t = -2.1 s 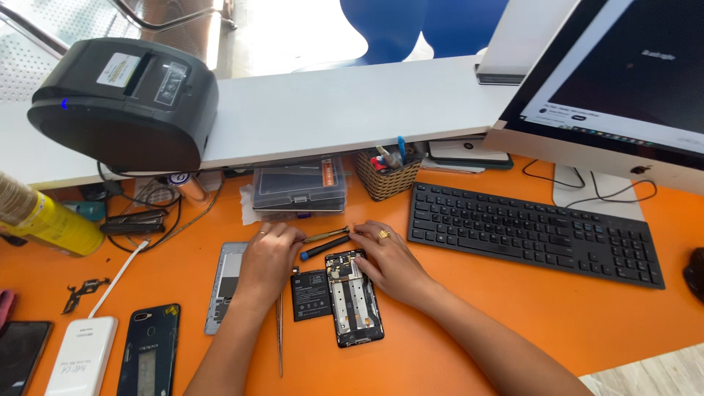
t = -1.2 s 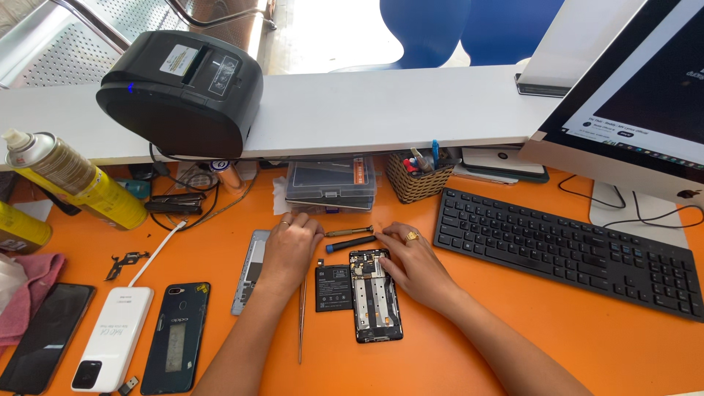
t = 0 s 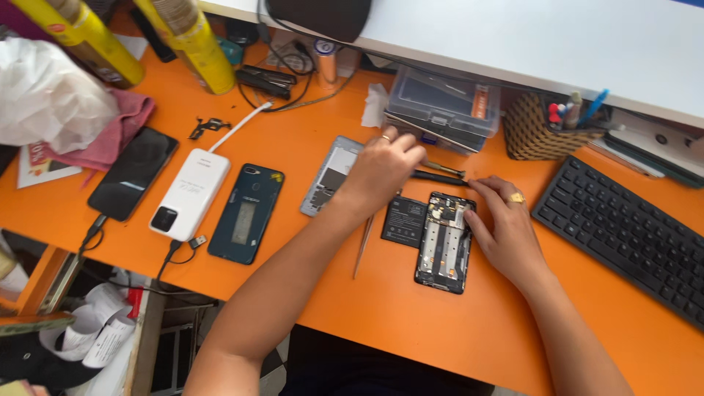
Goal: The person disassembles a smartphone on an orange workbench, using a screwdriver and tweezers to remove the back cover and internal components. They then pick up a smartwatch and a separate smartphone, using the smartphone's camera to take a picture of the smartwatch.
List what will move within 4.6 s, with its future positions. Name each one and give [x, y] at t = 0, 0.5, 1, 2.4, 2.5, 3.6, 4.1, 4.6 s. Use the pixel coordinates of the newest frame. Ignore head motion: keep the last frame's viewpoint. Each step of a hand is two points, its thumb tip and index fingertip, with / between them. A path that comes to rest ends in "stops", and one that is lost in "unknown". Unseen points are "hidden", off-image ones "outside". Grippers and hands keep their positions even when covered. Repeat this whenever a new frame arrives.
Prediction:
dark blue smartphone with glossy screen: [436, 93] [436, 93] [436, 93] [360, 102] [346, 108] [291, 128] [307, 128] [307, 128]
clear plastic toolbox with hinged lid: [440, 114] [440, 114] [440, 114] [440, 114] [440, 114] [440, 114] [456, 111] [443, 105]
left hand: [416, 163]/[412, 160] [406, 156]/[405, 155] [451, 130]/[459, 135] [357, 106]/[355, 103] [341, 112]/[336, 113] [353, 115]/[341, 105] [439, 95]/[445, 102] [453, 117]/[469, 109]

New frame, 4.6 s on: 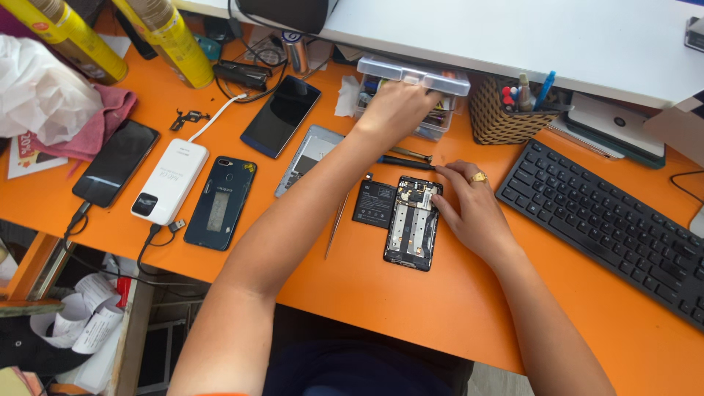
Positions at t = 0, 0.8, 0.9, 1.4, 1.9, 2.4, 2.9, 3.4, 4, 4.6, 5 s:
left hand: [419, 104]/[434, 96] [399, 91]/[413, 100] [406, 91]/[414, 100] [457, 111]/[441, 113] [443, 113]/[436, 117] [432, 117]/[432, 118] [419, 115]/[418, 115] [423, 127]/[431, 122] [407, 122]/[425, 101] [394, 163]/[396, 152] [392, 169]/[395, 161]

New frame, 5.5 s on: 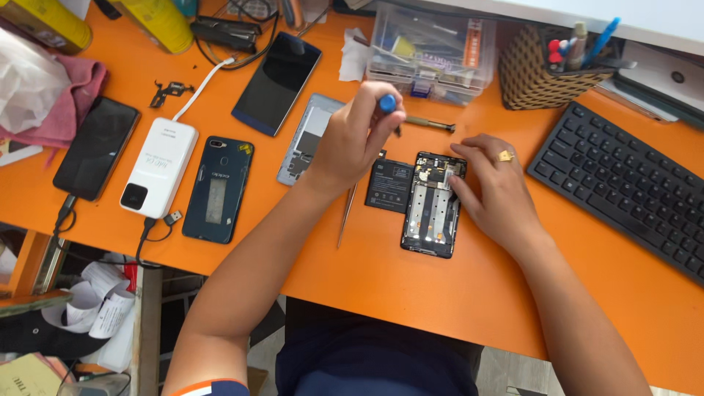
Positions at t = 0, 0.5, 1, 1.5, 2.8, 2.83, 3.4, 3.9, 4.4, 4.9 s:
black screwdriver with blue cap: [393, 117] [399, 116] [435, 130] [425, 142] [435, 144] stops
slim brass screwdriver: [426, 122] [426, 122] [437, 126] [447, 130] [461, 134] [459, 134] [434, 122] stops
left hand: [404, 115]/[398, 102] [413, 118]/[407, 103] [428, 136]/[428, 125] [412, 147]/[419, 136] [422, 144]/[433, 135] [424, 144]/[440, 132] [439, 121]/[438, 117] [438, 143]/[445, 97] [431, 141]/[445, 105] [434, 142]/[451, 102]
right hand: [453, 177]/[454, 147] [456, 172]/[456, 146] [456, 162]/[449, 146] [461, 166]/[458, 151] [489, 149]/[482, 142] [486, 150]/[478, 143] [443, 173]/[483, 131] [436, 188]/[453, 155] [437, 188]/[452, 155] [440, 191]/[453, 143]

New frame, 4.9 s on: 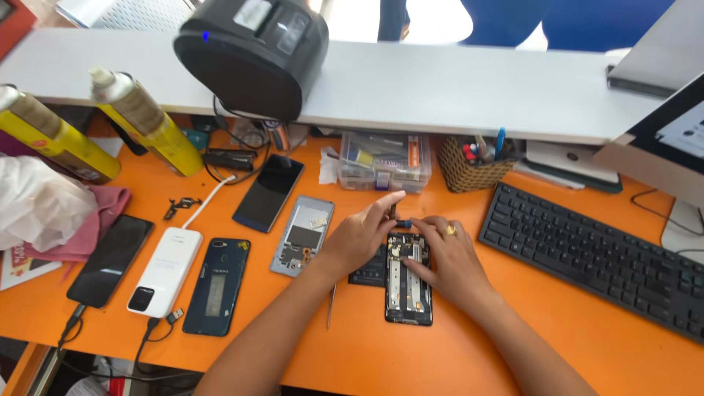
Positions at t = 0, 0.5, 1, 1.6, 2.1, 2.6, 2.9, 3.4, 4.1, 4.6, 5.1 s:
smartwatch with navy strap: hidden hidden hidden hidden hidden hidden hidden hidden hidden [383, 50] [392, 80]
left hand: [394, 224]/[400, 194] [397, 227]/[403, 195] [394, 226]/[404, 196] [394, 224]/[404, 197] [394, 224]/[405, 196] [395, 223]/[403, 199] [395, 223]/[405, 200] [376, 216]/[391, 190] [378, 220]/[397, 193] [377, 223]/[391, 217] [371, 234]/[382, 230]
right hand: [410, 264]/[412, 224] [404, 262]/[401, 235] [402, 261]/[398, 234] [406, 261]/[401, 237] [407, 260]/[403, 237] [407, 261]/[403, 237] [407, 262]/[403, 237] [405, 264]/[399, 234] [407, 261]/[400, 231] [407, 133]/[408, 118] [383, 97]/[409, 76]

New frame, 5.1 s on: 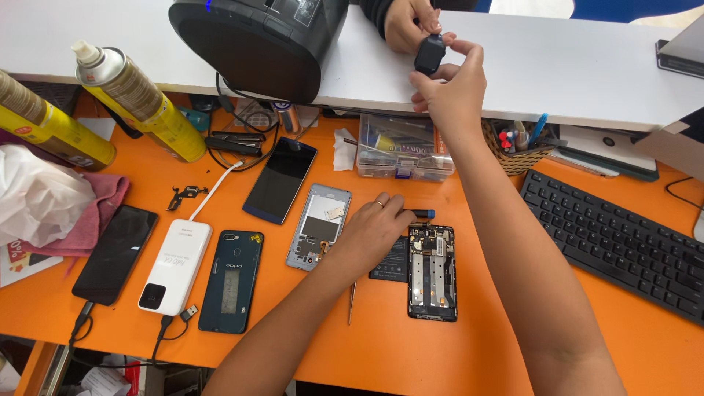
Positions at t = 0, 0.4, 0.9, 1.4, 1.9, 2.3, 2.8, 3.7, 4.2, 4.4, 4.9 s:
smartwatch with navy strap: [430, 55] [434, 55] [459, 129] [465, 222] [452, 227] [453, 230] [456, 236] [453, 231] stops
left hand: [393, 223]/[405, 220] [397, 227]/[408, 220] [404, 226]/[406, 218] [420, 222]/[419, 195] [440, 249]/[438, 209] [446, 256]/[441, 221] [447, 261]/[442, 227] [447, 258]/[437, 227] stops
right hand: [415, 74]/[445, 49] [419, 74]/[443, 37] [453, 157]/[461, 103] [454, 252]/[459, 196] [445, 260]/[447, 216] [468, 240]/[448, 224] [469, 241]/[451, 231] [469, 239]/[444, 224] [469, 241]/[444, 226] [469, 243]/[442, 225] [471, 245]/[459, 217]

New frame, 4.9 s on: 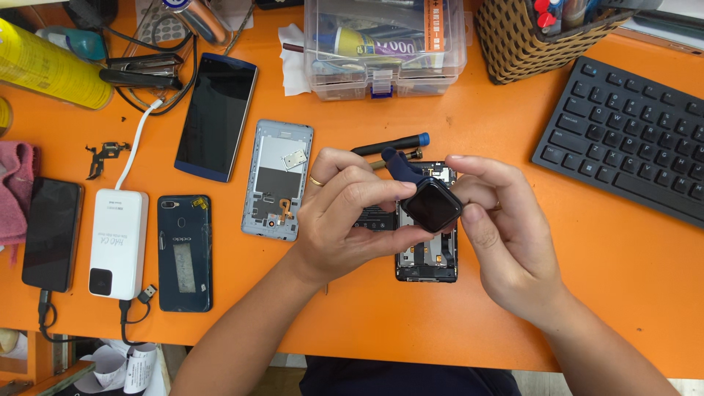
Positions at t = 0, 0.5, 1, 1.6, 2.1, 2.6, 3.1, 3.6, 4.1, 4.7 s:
smartwatch with navy strap: [431, 205] [429, 201] [422, 203] [452, 247] [451, 258] [447, 253] [436, 176] [438, 156] [438, 151] [417, 178]
left hand: [431, 228]/[408, 189] [430, 225]/[428, 192] [432, 221]/[447, 227] [467, 274]/[428, 235] [435, 228]/[418, 254] [425, 229]/[429, 246] [447, 218]/[426, 171] [447, 215]/[400, 178] [72, 255]/[14, 248] [52, 289]/[44, 295]
right hand: [470, 211]/[455, 162] [456, 217]/[458, 168] [454, 215]/[453, 163] [477, 208]/[448, 199] [459, 223]/[438, 227] [458, 212]/[436, 210] [467, 161]/[453, 160] [467, 155]/[430, 142] [454, 151]/[432, 139] [468, 186]/[404, 155]

